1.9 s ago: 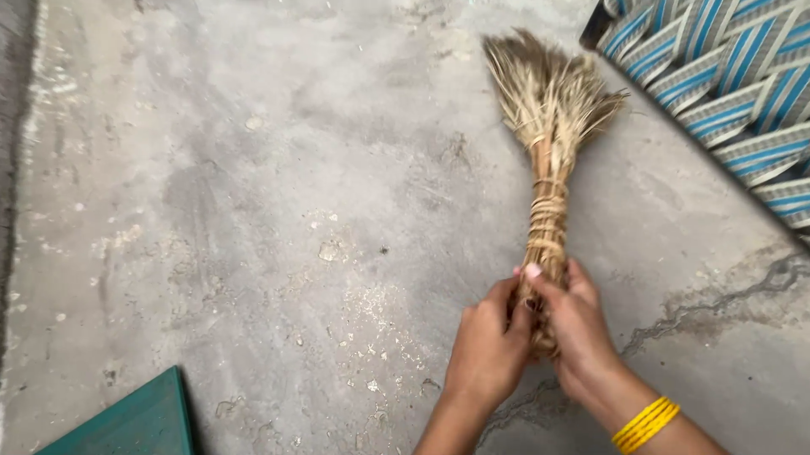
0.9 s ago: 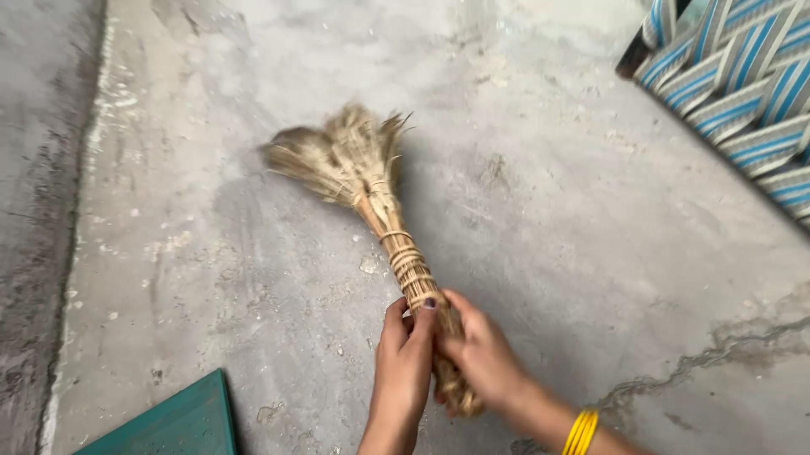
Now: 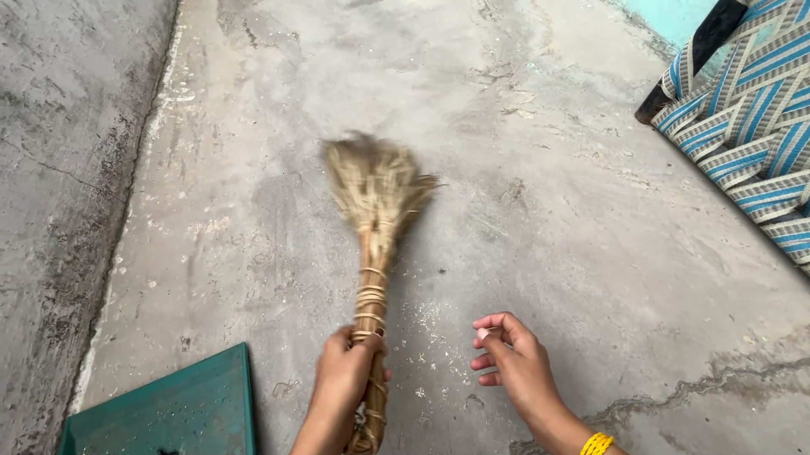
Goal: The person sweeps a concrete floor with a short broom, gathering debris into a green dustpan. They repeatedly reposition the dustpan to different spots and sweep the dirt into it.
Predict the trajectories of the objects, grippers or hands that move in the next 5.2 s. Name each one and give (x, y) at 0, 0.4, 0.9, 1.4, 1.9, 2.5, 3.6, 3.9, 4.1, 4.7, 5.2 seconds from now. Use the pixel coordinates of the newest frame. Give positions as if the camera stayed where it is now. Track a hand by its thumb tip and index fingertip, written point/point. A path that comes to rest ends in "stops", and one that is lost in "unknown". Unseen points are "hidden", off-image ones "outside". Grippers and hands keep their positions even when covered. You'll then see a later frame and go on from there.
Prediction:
short straw broom: (373, 268) (500, 300) (406, 336) (387, 369) (334, 315) (403, 321) (594, 229) (476, 193) (387, 207) (530, 308) (544, 235)
left hand: (390, 342)/(384, 335) (477, 396)/(449, 376) (419, 342)/(390, 345) (395, 381)/(380, 361) (344, 334)/(325, 342) (410, 343)/(396, 349) (559, 264)/(546, 251) (470, 240)/(446, 223) (388, 260)/(364, 249) (461, 380)/(453, 326) (519, 292)/(506, 259)
right hand: (484, 331)/(475, 329) (477, 304)/(491, 305) (413, 377)/(422, 359) (433, 373)/(431, 371) (440, 383)/(431, 380) (491, 338)/(484, 347) (578, 269)/(548, 266) (562, 287)/(544, 293) (544, 301)/(529, 304) (511, 324)/(490, 331) (557, 295)/(557, 284)

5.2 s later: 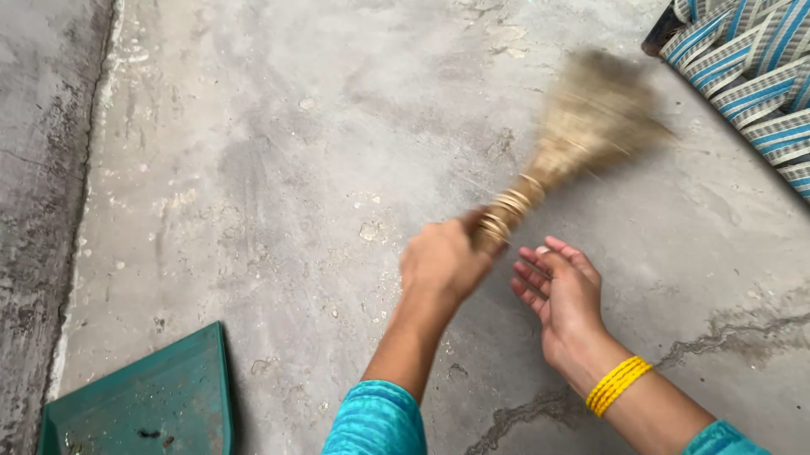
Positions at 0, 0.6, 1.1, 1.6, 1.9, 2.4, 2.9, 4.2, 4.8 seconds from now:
short straw broom: (534, 185) (348, 264) (368, 312) (328, 347) (349, 326) (384, 304) outside (354, 318) (269, 332)
green plastic dustpan: (146, 407) (146, 407) (146, 407) (146, 407) (146, 407) outside outside (4, 293) outside
left hand: (504, 251)/(492, 214) (380, 344)/(378, 348) (348, 353)/(353, 369) outside outside (107, 435)/(86, 449) (78, 366)/(75, 384) (77, 382)/(76, 403) (52, 392)/(48, 414)
right hand: (548, 252)/(550, 240) (448, 304)/(443, 301) (400, 387)/(407, 325) (354, 437)/(375, 360) (377, 409)/(391, 353) (422, 383)/(433, 317) outside/(341, 447) (417, 361)/(414, 308) (313, 384)/(316, 335)

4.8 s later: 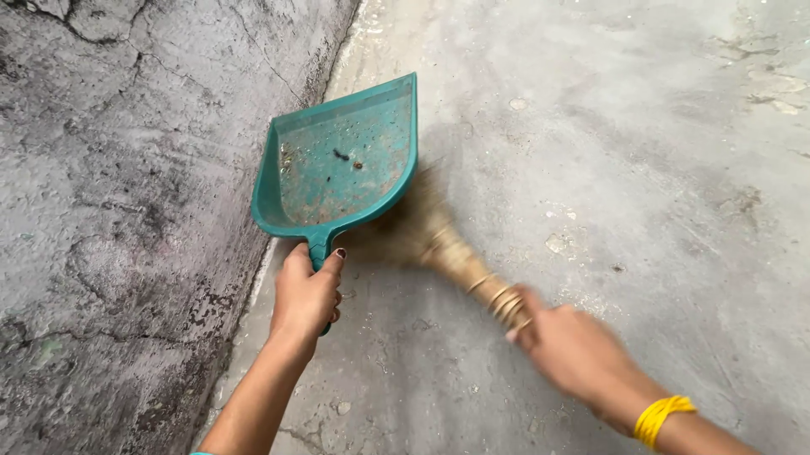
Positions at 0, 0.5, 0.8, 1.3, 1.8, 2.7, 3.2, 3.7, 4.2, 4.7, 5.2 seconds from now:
short straw broom: (478, 278) (591, 292) (567, 311) (686, 251) (676, 258) (708, 274) (599, 247) (507, 282) (701, 274) (575, 221) (673, 295)
green plastic dustpan: (337, 164) (330, 160) (341, 168) (339, 227) (354, 241) (362, 234) stops
left hand: (341, 251)/(332, 265) (341, 244)/(332, 258) (349, 252)/(343, 267) (342, 295)/(333, 311) (354, 309)/(343, 320) (453, 253)/(419, 231) (633, 286)/(599, 276) (498, 303)/(483, 301) (671, 304)/(648, 284) (586, 236)/(552, 238) (637, 325)/(607, 292)
right hand: (510, 338)/(514, 298) (658, 358)/(662, 315) (623, 375)/(616, 329) (710, 320)/(740, 289) (711, 330)/(734, 298) (757, 360)/(769, 319) (655, 341)/(653, 299) (639, 327)/(631, 312) (671, 290)/(626, 294) (670, 316)/(643, 326) (667, 283)/(645, 290)

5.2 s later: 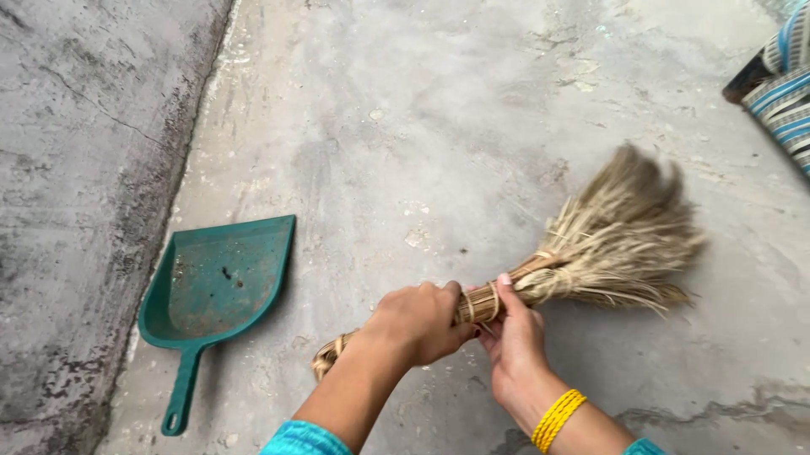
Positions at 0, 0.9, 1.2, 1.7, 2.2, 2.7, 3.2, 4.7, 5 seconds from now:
short straw broom: (509, 289) (512, 170) (468, 156) (410, 172) (431, 183) (443, 195) (511, 210) (581, 193) (540, 186)
left hand: (474, 330)/(453, 301) (505, 198)/(482, 192) (456, 181)/(436, 184) (405, 195)/(390, 198) (399, 202)/(389, 198) (425, 222)/(403, 226) (491, 208)/(475, 245) (531, 216)/(535, 212) (507, 211)/(499, 221)
right hand: (506, 278)/(493, 287) (586, 219)/(586, 242) (541, 192)/(534, 218) (456, 175)/(472, 201) (432, 169)/(434, 191) (435, 198)/(435, 210) (506, 227)/(515, 202) (583, 185)/(572, 193) (572, 197)/(570, 218)

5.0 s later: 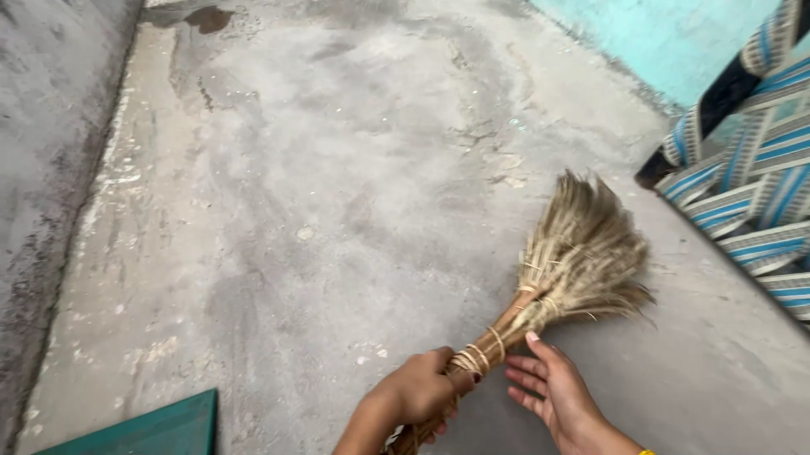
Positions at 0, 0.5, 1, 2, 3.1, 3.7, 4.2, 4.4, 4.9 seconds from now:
short straw broom: (501, 335) (337, 296) (321, 343) (559, 349) (450, 285) (623, 350) (449, 262) (330, 290) (325, 277)
left hand: (470, 378)/(459, 381) (325, 349)/(314, 347) (297, 402)/(288, 393) (509, 409)/(472, 380) (437, 337)/(398, 321) (574, 372)/(543, 352) (439, 299)/(405, 303) (332, 329)/(297, 345) (318, 330)/(284, 330)
right hand: (534, 335)/(530, 346) (432, 340)/(437, 352) (436, 351)/(431, 361) (535, 339)/(512, 359) (562, 335)/(544, 341) (605, 335)/(582, 343) (554, 334)/(541, 337) (534, 343)/(530, 347) (438, 332)/(438, 339)

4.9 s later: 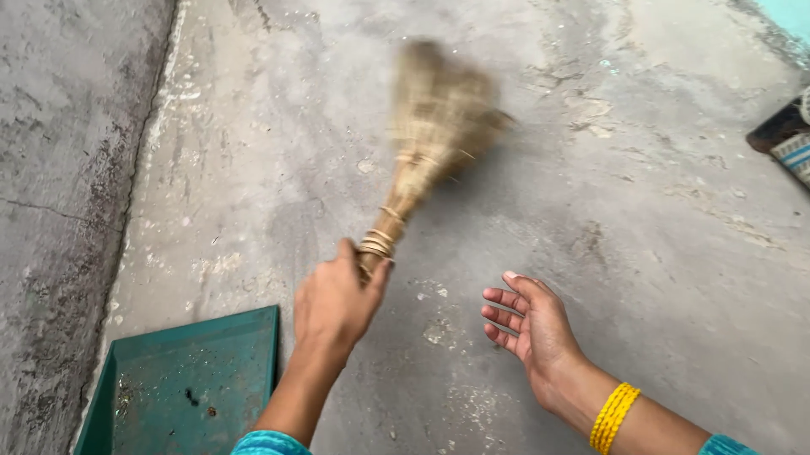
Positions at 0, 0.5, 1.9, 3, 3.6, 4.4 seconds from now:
short straw broom: (395, 212) (316, 232) (323, 272) (304, 281) (437, 244) (334, 347)
green plastic dustpan: (184, 392) (184, 392) (184, 392) (204, 408) (151, 310) (134, 246)
left hand: (387, 263)/(353, 261) (310, 278)/(301, 294) (313, 322)/(292, 326) outside outside (79, 371)/(64, 384)
right hand: (509, 276)/(506, 284) (457, 286)/(463, 291) (354, 283)/(362, 299) (319, 315)/(322, 295) (458, 284)/(461, 269) (345, 374)/(368, 354)

